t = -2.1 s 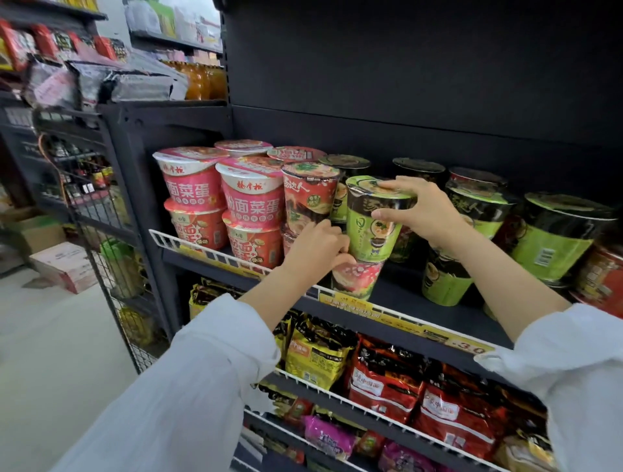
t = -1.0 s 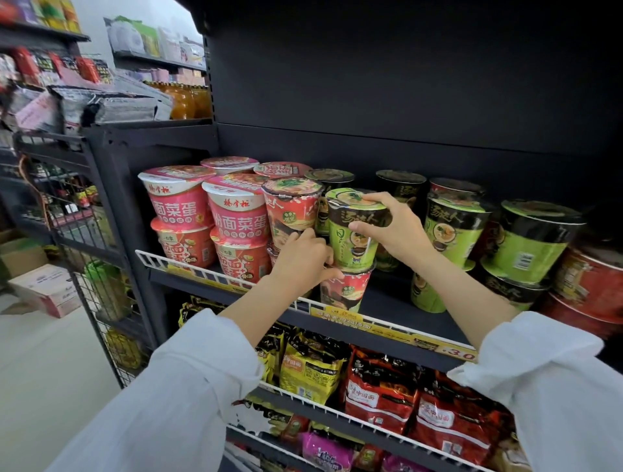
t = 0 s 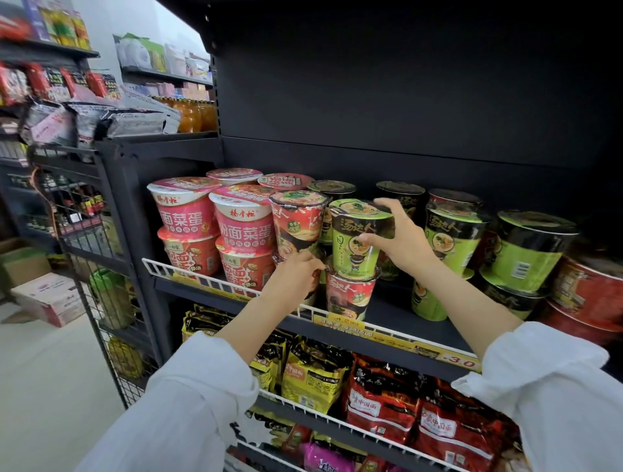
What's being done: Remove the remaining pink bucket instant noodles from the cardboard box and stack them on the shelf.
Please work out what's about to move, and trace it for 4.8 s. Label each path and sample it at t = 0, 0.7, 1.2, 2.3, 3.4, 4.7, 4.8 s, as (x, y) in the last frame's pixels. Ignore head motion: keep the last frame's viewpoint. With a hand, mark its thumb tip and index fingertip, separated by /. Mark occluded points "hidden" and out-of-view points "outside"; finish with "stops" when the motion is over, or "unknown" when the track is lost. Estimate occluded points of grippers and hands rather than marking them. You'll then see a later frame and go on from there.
red and black noodle cup: (349, 295) (350, 296) (352, 295) (369, 284) stops
green and black noodle cup: (400, 198) (400, 198) (400, 198) (414, 200) (409, 210) (396, 216) (396, 217)
red and black noodle cup: (388, 267) (388, 267) (388, 267) (425, 231) (416, 245) (400, 256) (399, 256)
left hand: (307, 275)/(322, 263) (298, 271)/(313, 257) (325, 265)/(327, 255) (393, 244)/(389, 246) (393, 263)/(392, 259) (387, 264)/(390, 249) (387, 267)/(390, 250)
right hand: (359, 234)/(376, 198) (347, 279)/(371, 254) (350, 279)/(373, 252) (415, 192)/(403, 184) (406, 202)/(406, 202) (398, 205)/(380, 190) (394, 207)/(379, 191)

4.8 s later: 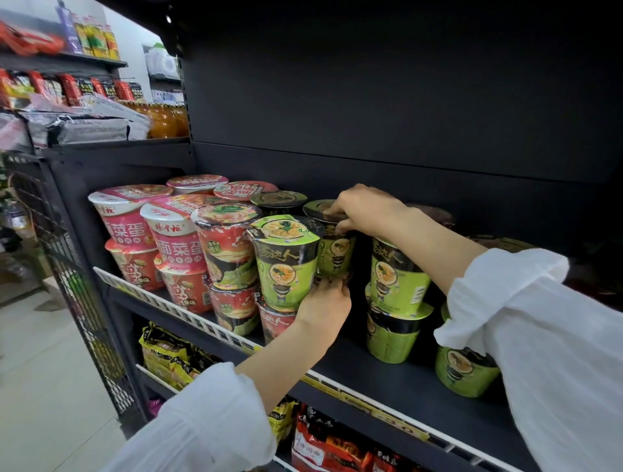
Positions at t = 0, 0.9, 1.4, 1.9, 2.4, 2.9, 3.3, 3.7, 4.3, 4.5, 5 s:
green and black noodle cup: (332, 238) (332, 239) (332, 239) (333, 241) (332, 241) (332, 241) (335, 243) (336, 244) (340, 245) stops
red and black noodle cup: (331, 287) (329, 289) (329, 289) (329, 291) (331, 291) (332, 291) (340, 302) (340, 300) (340, 303) (340, 301) (344, 304)
left hand: (326, 296)/(337, 275) (348, 313)/(361, 293) (365, 314)/(369, 290) (352, 305)/(354, 268) (343, 331)/(337, 312) (333, 350)/(331, 322) (330, 290)/(339, 279) (335, 291)/(342, 280) (342, 305)/(346, 288) (342, 307)/(345, 280) (336, 298)/(345, 286)
right hand: (336, 226)/(324, 206) (367, 240)/(371, 215) (382, 252)/(373, 222) (348, 236)/(341, 205) (354, 221)/(329, 214) (349, 219)/(324, 205) (357, 225)/(342, 216) (355, 223)/(332, 217) (369, 220)/(330, 217) (366, 219)/(330, 218) (371, 218)/(334, 218)

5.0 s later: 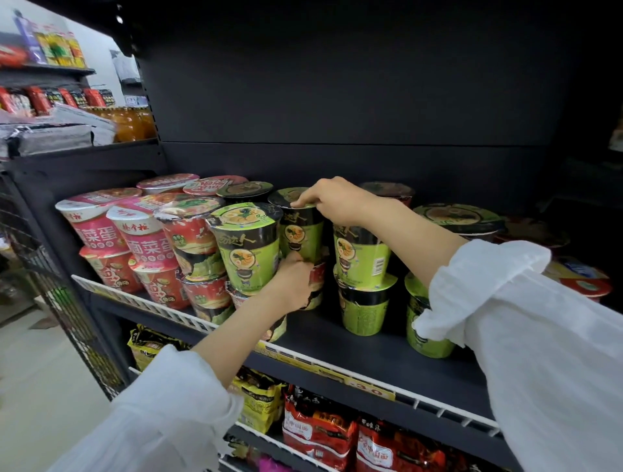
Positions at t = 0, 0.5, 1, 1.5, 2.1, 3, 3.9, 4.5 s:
green and black noodle cup: (299, 226) (299, 226) (292, 227) (294, 208) stops
red and black noodle cup: (311, 282) (310, 282) (307, 282) (299, 282) (290, 281) (290, 281) hidden hidden
green and black noodle cup: (362, 253) (362, 253) (362, 253) (361, 251) (361, 249) (314, 267) (313, 262) (313, 262)
green and black noodle cup: (364, 307) (364, 307) (364, 307) (364, 307) (364, 309) (325, 330) (301, 316) (301, 316)
red and black noodle cup: (387, 194) (387, 194) (387, 194) (387, 194) (387, 194) (387, 194) (387, 194) (382, 213)
green and black noodle cup: hidden hidden hidden hidden hidden (373, 289) (373, 289) (392, 252)
left hand: (304, 278)/(313, 266) (300, 277)/(310, 262) (293, 276)/(302, 264) (323, 272)/(329, 260) (375, 305)/(337, 265) (294, 316)/(290, 289) (350, 339)/(349, 332) (376, 263)/(379, 252)
right hand: (327, 197)/(292, 201) (311, 202)/(304, 200) (293, 202)/(295, 199) (319, 211)/(323, 196) (338, 234)/(328, 202) (299, 272)/(296, 218) (356, 257)/(335, 198) (388, 187)/(385, 185)

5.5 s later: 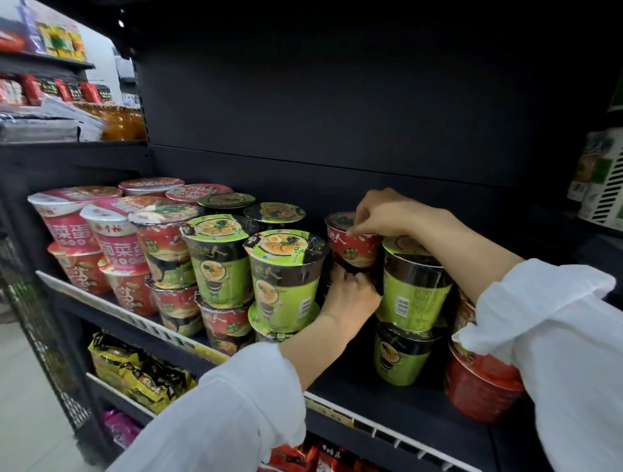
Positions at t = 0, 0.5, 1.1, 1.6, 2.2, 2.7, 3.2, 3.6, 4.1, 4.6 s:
red and black noodle cup: (352, 244) (350, 247) (343, 249) (341, 248) (345, 257) (335, 257) (339, 244) stops
green and black noodle cup: (350, 294) (349, 299) (352, 308) (342, 304) (344, 323) (332, 314) (333, 314) (333, 314) (333, 314) hidden
green and black noodle cup: (414, 285) (414, 285) (414, 285) (414, 285) (414, 285) (414, 285) (413, 294) (415, 287) (382, 312) (363, 315)
green and black noodle cup: (402, 352) (402, 352) (402, 352) (402, 352) (402, 352) (402, 352) (402, 352) (405, 355) (372, 380) (355, 383)
left hand: (340, 323)/(339, 315) (346, 303)/(348, 302) (349, 299)/(362, 286) (344, 303)/(351, 291) (329, 321)/(349, 289) (332, 363)/(334, 327) (359, 312)/(367, 288) (426, 358)/(392, 294) (393, 380)/(354, 340) (350, 372)/(325, 334)
right hand: (344, 233)/(358, 233) (350, 242)/(343, 221) (349, 247)/(336, 224) (362, 235)/(337, 226) (365, 237)/(345, 226) (337, 244)/(325, 227) (384, 254)/(384, 227) (398, 276)/(405, 242) (368, 298)/(371, 260) (344, 289)/(361, 249)

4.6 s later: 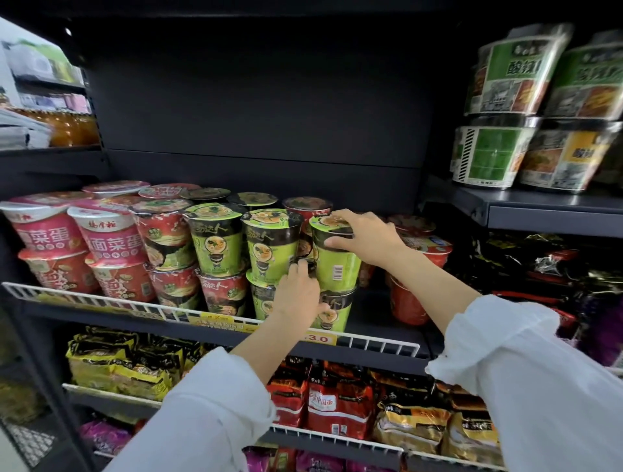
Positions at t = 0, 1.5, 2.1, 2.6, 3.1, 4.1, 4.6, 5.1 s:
green and black noodle cup: (334, 310) (324, 298) stops
red-orange noodle cup: (414, 222) (414, 222) (365, 232) (365, 229) (364, 239) (368, 244) (373, 244) (372, 237)
red-orange noodle cup: hidden (375, 262) (364, 268) (359, 262) (360, 272) (372, 273) (372, 278) (369, 283)
left hand: (331, 298)/(309, 279) (380, 278)/(380, 262) (373, 266)/(373, 259) (378, 252)/(379, 254) (374, 269)/(380, 268) (371, 283)/(370, 276) (371, 283)/(369, 271) (392, 281)/(387, 263)
right hand: (324, 237)/(330, 212) (389, 227)/(378, 221) (385, 231)/(375, 224) (384, 225)/(370, 220) (372, 243)/(366, 233) (374, 240)/(357, 229) (381, 238)/(357, 230) (400, 243)/(399, 222)

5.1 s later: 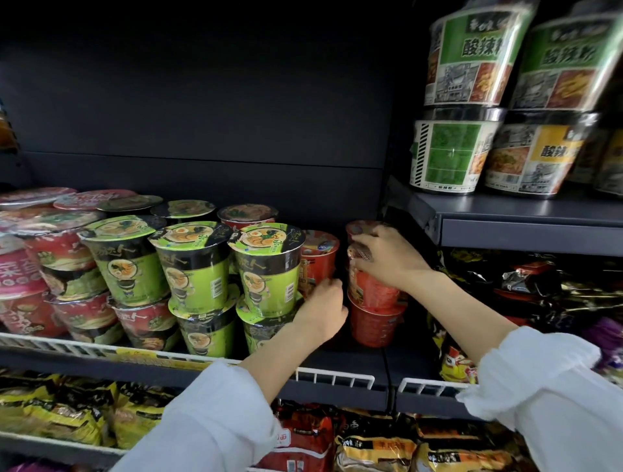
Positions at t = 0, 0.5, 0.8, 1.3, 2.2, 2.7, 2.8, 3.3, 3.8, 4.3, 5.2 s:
red-orange noodle cup: (375, 279) (373, 280) (358, 294) (356, 301) (346, 299) (344, 305) stops
red-orange noodle cup: (374, 324) (375, 329) (363, 345) (356, 350) (344, 353) (338, 352) stops
red-orange noodle cup: (364, 232) (364, 232) (364, 232) (364, 232) (364, 232) (364, 232) (364, 232) (373, 243) (371, 243) (366, 245) (370, 254)
red-orange noodle cup: hidden hidden hidden hidden hidden hidden hidden (380, 282) (378, 274) (378, 287) (375, 299)
left hand: (344, 301)/(340, 279) (392, 321)/(357, 292) (381, 334)/(339, 308) (335, 350)/(322, 333) (327, 335)/(329, 329) (350, 320)/(337, 315) (353, 296)/(344, 298) (355, 242)/(356, 233) (355, 237)/(366, 231) (349, 241)/(357, 233) (358, 244)/(365, 241)
right hand: (351, 258)/(352, 232) (361, 274)/(361, 251) (337, 288)/(348, 268) (345, 302)/(350, 282) (331, 300)/(347, 267) (336, 279)/(343, 262) (354, 264)/(354, 253) (377, 246)/(392, 242) (374, 231)/(362, 249) (388, 258)/(377, 260) (397, 299)/(390, 295)

